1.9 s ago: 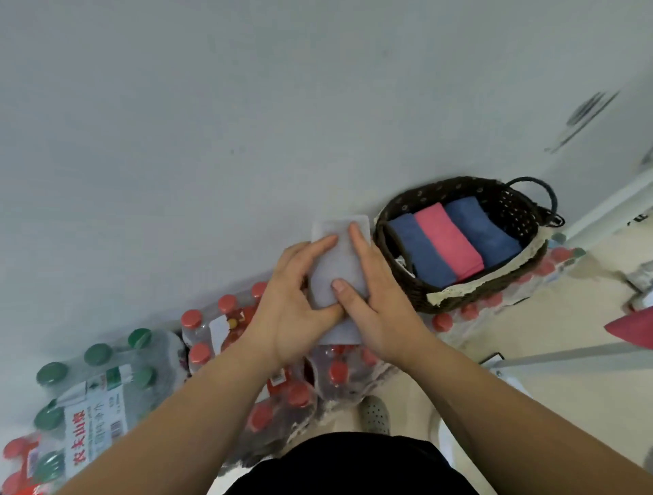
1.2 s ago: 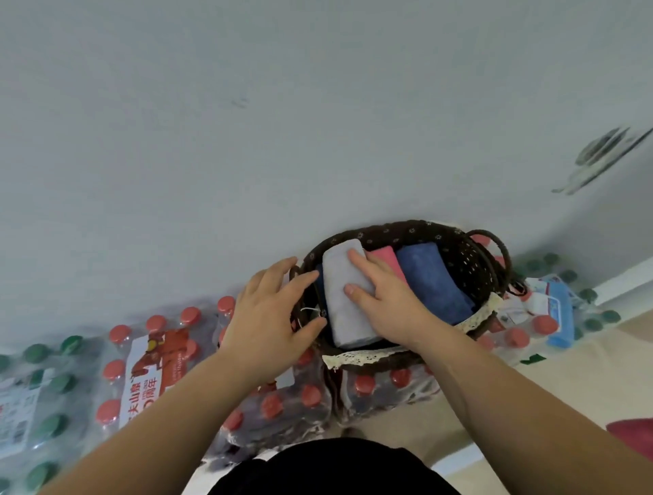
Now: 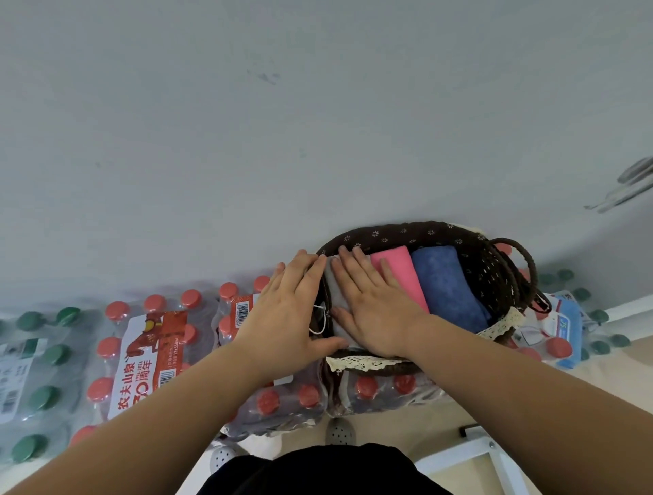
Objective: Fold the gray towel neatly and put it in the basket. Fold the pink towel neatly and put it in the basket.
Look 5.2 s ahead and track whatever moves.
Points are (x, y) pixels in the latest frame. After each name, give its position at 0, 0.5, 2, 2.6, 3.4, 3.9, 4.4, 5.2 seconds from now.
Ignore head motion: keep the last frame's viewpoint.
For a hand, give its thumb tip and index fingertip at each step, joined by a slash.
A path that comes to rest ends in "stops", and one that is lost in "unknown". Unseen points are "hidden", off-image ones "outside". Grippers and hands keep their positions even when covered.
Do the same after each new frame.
gray towel: (340, 301) (344, 305) (367, 293) stops
pink towel: (640, 474) (640, 474) (640, 474) outside outside outside (220, 482) (127, 436)
left hand: (347, 339)/(322, 256) (345, 339)/(329, 257) outside outside outside outside outside outside
right hand: (335, 305)/(336, 256) (336, 306)/(338, 256) outside outside outside outside outside (151, 463)/(142, 462)

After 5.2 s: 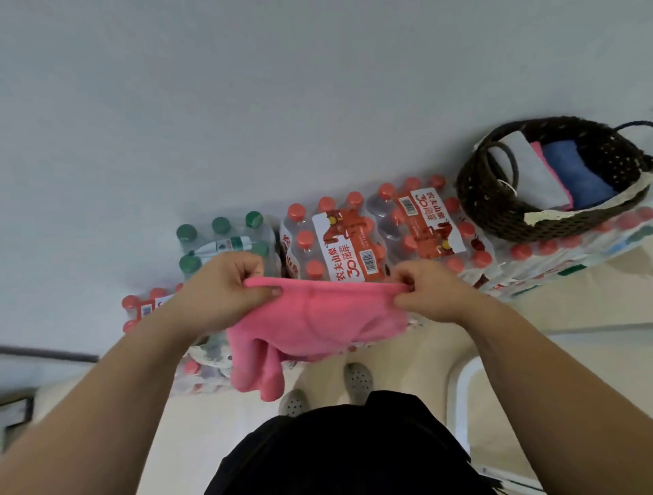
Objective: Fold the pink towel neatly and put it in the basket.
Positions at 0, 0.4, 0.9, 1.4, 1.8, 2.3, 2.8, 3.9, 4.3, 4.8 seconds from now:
pink towel: (311, 322) (351, 290) (358, 268) (350, 241) (357, 242) (362, 247) (369, 243) (297, 256) (284, 250) (284, 258)
left hand: (280, 292)/(250, 292) (258, 266)/(231, 281) (235, 247)/(227, 258) (322, 232)/(294, 209) (366, 269)/(335, 230) (329, 259)/(297, 235) (212, 291)/(214, 293) (166, 271)/(173, 274) (193, 298)/(186, 283) (185, 327)/(173, 334)
right hand: (401, 303)/(403, 298) (407, 232)/(429, 236) (393, 205)/(399, 193) (368, 226)/(374, 189) (384, 243)/(394, 203) (389, 237)/(391, 199) (287, 277)/(280, 231) (285, 260)/(290, 228) (160, 265)/(161, 251) (194, 256)/(175, 248)

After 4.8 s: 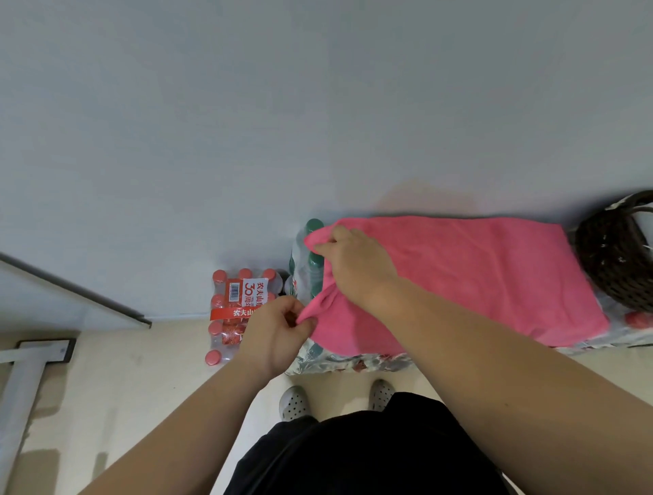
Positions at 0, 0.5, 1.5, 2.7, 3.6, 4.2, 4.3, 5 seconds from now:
pink towel: (449, 281) (450, 282) (466, 276) (513, 273) (511, 270) (502, 271) (486, 270) (372, 287)
left hand: (312, 320)/(305, 325) (317, 334)/(306, 338) (372, 343)/(373, 318) (576, 333)/(569, 298) (457, 334)/(438, 328) (449, 339)/(435, 342) (430, 336)/(416, 339) (292, 331)/(280, 323)
right hand: (331, 254)/(310, 241) (331, 252)/(317, 253) (336, 233)/(345, 196) (550, 253)/(543, 211) (437, 271)/(419, 242) (406, 255)/(415, 217) (388, 253)/(399, 212) (335, 262)/(338, 221)

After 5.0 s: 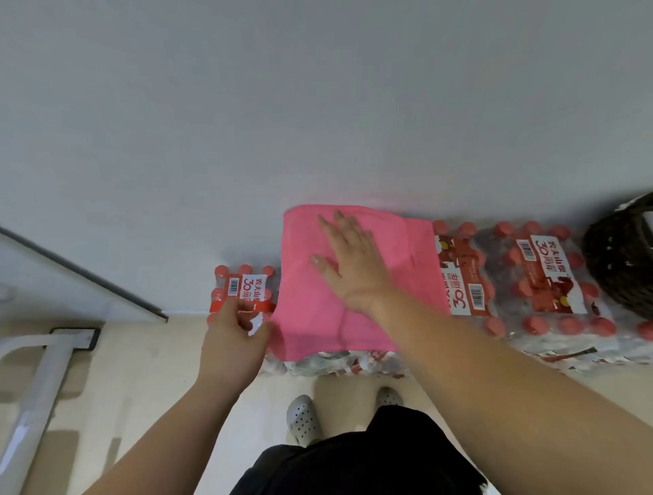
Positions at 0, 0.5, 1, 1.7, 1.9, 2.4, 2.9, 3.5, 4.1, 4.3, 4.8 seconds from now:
pink towel: (352, 281) (350, 281) (366, 279) (376, 285) (399, 282) (386, 283) (372, 287) (375, 300) (367, 304) (368, 305) (371, 297)
left hand: (271, 320)/(259, 312) (415, 333)/(398, 322) (436, 333)/(423, 331) (413, 344)/(413, 348) (442, 357)/(448, 356) (451, 350)/(441, 354) (377, 322)/(339, 278) (359, 343)/(341, 318) (330, 247)/(328, 235) (330, 247)/(323, 243) (314, 229)/(327, 230)
right hand: (315, 255)/(322, 216) (410, 293)/(428, 256) (404, 260)/(407, 233) (410, 251)/(405, 218) (443, 236)/(438, 205) (433, 274)/(435, 233) (390, 292)/(398, 241) (412, 335)/(413, 289) (420, 263)/(413, 251) (421, 258)/(417, 251) (431, 250)/(427, 249)

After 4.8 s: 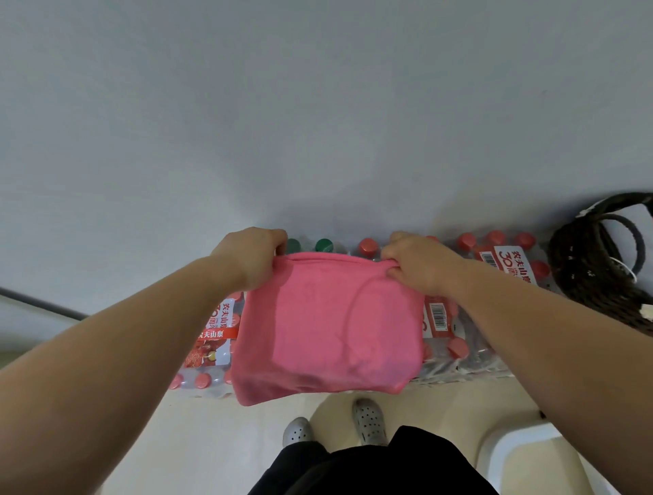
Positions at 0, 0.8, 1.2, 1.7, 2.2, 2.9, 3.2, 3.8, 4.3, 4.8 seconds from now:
pink towel: (329, 325) (322, 322) (319, 333) (314, 340) (338, 328) (335, 302) (330, 304) (331, 305) (351, 300) (388, 290)
left hand: (265, 257)/(278, 258) (235, 297)/(234, 298) (225, 367)/(230, 365) (282, 354)/(271, 317) (316, 334)/(293, 280) (326, 311)/(292, 259) (292, 308)/(271, 267) (285, 320)/(274, 278) (312, 314)/(314, 248) (439, 306)/(424, 257)
right hand: (389, 270)/(386, 268) (400, 310)/(401, 302) (394, 376)/(397, 375) (356, 330)/(375, 295) (403, 293)/(401, 287) (348, 299)/(386, 252) (326, 301)/(358, 251) (313, 315)/(343, 268) (358, 297)/(379, 255) (449, 288)/(436, 259)

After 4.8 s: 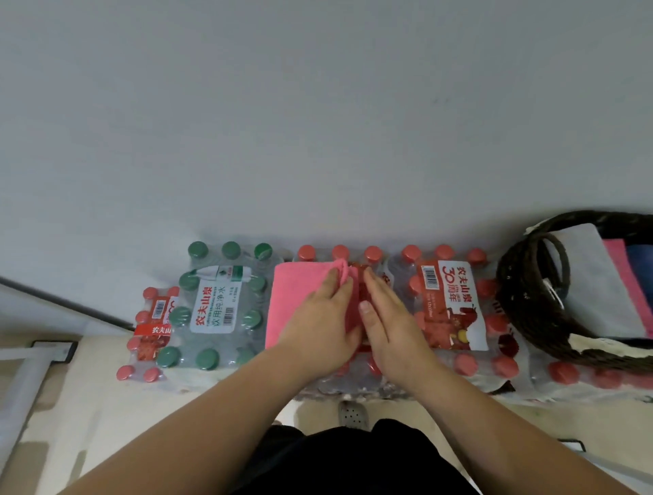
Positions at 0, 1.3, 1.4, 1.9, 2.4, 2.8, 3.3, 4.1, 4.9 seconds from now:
pink towel: (306, 298) (316, 306) (317, 309) (329, 297) (353, 285) (358, 297) (363, 299) (358, 295) (360, 307)
left hand: (356, 319)/(351, 267) (295, 305)/(275, 275) (301, 302)/(277, 269) (302, 283)/(316, 238) (343, 286)/(338, 281) (370, 342)/(355, 287) (354, 311)/(343, 282) (354, 307)/(343, 275) (370, 313)/(362, 268)
right hand: (362, 300)/(364, 270) (315, 329)/(299, 286) (318, 330)/(302, 286) (337, 354)/(323, 306) (337, 363)/(324, 307) (388, 313)/(387, 295) (373, 323)/(365, 273) (360, 310)/(358, 261) (363, 310)/(389, 260)

